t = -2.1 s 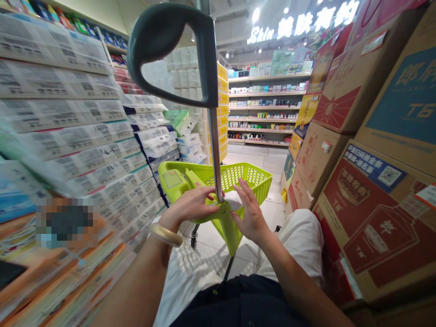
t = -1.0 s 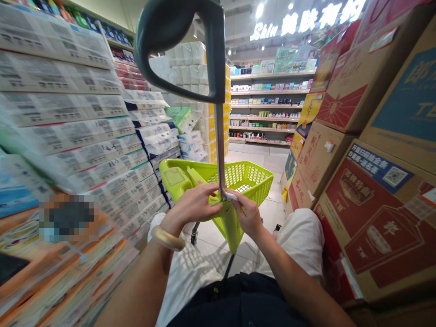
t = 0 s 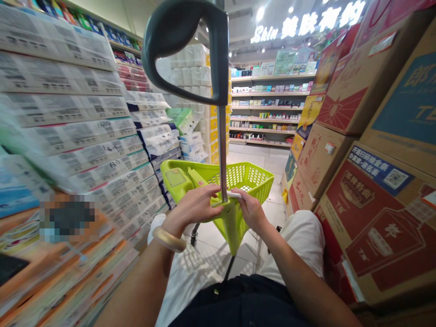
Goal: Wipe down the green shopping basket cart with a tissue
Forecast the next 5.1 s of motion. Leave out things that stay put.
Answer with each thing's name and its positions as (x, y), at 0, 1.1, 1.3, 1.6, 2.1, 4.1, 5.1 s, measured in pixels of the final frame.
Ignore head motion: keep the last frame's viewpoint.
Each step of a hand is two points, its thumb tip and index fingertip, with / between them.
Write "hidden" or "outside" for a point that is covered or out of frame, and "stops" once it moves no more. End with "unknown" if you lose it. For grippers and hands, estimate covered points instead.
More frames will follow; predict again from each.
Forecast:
white tissue: (234, 194) (236, 195) (231, 200) (231, 199) (231, 202) (233, 207) (228, 203)
left hand: (222, 207)/(227, 193) (226, 207)/(225, 197) (225, 206)/(222, 197) (225, 207)/(223, 197) (225, 206)/(222, 197) (212, 203)/(205, 208) (226, 219)/(228, 201)
right hand: (238, 199)/(229, 194) (243, 203)/(232, 192) (239, 206)/(228, 195) (241, 207)/(230, 195) (242, 212)/(232, 202) (237, 213)/(229, 208) (238, 211)/(227, 201)

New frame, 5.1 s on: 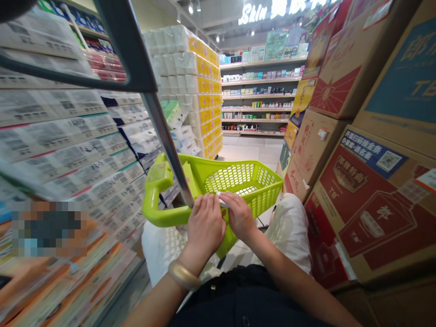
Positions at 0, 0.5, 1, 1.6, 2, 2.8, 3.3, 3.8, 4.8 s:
left hand: (219, 216)/(221, 197) (217, 216)/(216, 204) (216, 217)/(215, 203) (215, 217)/(214, 204) (215, 218)/(214, 203) (215, 217)/(215, 204) (214, 217)/(214, 204) stops
right hand: (232, 206)/(220, 197) (230, 207)/(218, 197) (236, 203)/(223, 195) (229, 208)/(217, 199) (231, 210)/(218, 200) (221, 216)/(217, 199) (226, 210)/(216, 198) (233, 205)/(222, 198) (237, 202)/(225, 195)

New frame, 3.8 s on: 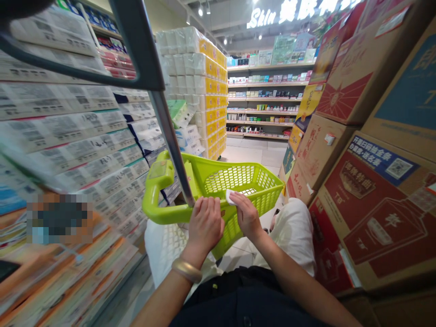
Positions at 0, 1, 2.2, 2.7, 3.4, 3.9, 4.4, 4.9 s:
white tissue: (230, 197) (234, 196) (236, 196) (227, 198) (234, 196) (237, 198) (237, 201) (240, 204)
right hand: (238, 204)/(227, 197) (241, 202)/(230, 194) (244, 204)/(232, 194) (234, 200)/(224, 197) (239, 196)/(230, 194) (244, 204)/(233, 199) (243, 208)/(234, 205) (243, 208)/(235, 206)

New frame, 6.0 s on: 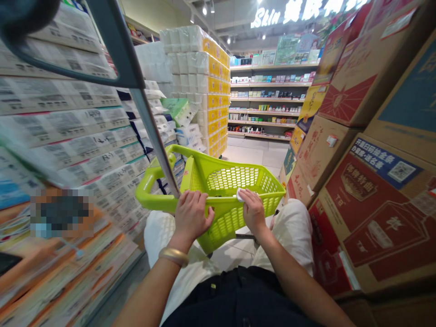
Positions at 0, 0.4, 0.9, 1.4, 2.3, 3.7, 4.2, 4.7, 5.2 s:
white tissue: (240, 194) (237, 196) (244, 196) (247, 197) (251, 195) (235, 198) (233, 199) (238, 198) (245, 195)
left hand: (210, 206)/(207, 200) (225, 206)/(226, 196) (227, 213)/(228, 200) (226, 214)/(228, 200) (226, 215)/(228, 200) (225, 215)/(227, 202) (225, 215)/(227, 203) (225, 215)/(228, 201) (221, 211)/(223, 200)
right hand: (246, 201)/(235, 193) (245, 204)/(234, 195) (250, 202)/(238, 194) (251, 203)/(240, 195) (255, 202)/(245, 193) (244, 206)/(232, 197) (240, 208)/(228, 200) (244, 206)/(233, 197) (249, 202)/(238, 194)

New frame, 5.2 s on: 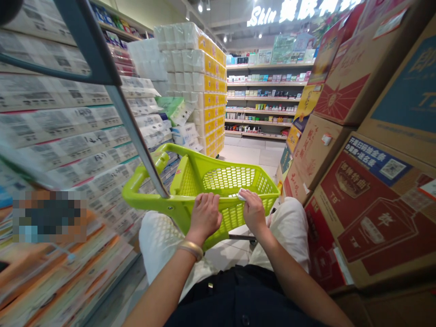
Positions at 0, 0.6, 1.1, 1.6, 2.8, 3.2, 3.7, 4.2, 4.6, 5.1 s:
white tissue: (242, 194) (230, 196) (232, 195) (249, 194) (245, 197) (262, 197) (258, 196) (251, 197) (233, 198) (243, 198)
left hand: (217, 210)/(220, 199) (216, 209)/(218, 199) (214, 207)/(216, 198) (222, 206)/(219, 189) (226, 216)/(226, 195) stops
right hand: (245, 201)/(235, 194) (237, 202)/(227, 195) (239, 202)/(228, 194) (253, 201)/(244, 193) (250, 205)/(240, 197) (266, 204)/(258, 195) (262, 201)/(253, 195) (257, 203)/(247, 197) (240, 206)/(229, 199) (248, 205)/(238, 198)

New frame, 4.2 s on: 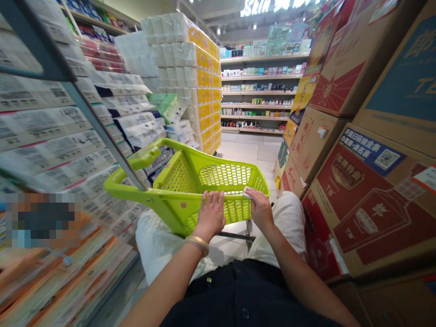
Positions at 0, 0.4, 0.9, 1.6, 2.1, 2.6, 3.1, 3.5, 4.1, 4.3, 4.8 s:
white tissue: (247, 193) (229, 195) (239, 194) (233, 195) (234, 195) (258, 193) (250, 195) (232, 195) (237, 196) (236, 196) (228, 196)
right hand: (253, 199)/(243, 193) (236, 202)/(225, 196) (244, 201)/(234, 194) (239, 202)/(229, 197) (240, 202)/(230, 196) (263, 201)/(254, 192) (256, 203)/(246, 196) (238, 203)/(227, 197) (243, 204)/(233, 197) (241, 204)/(231, 198) (233, 205)/(222, 199)

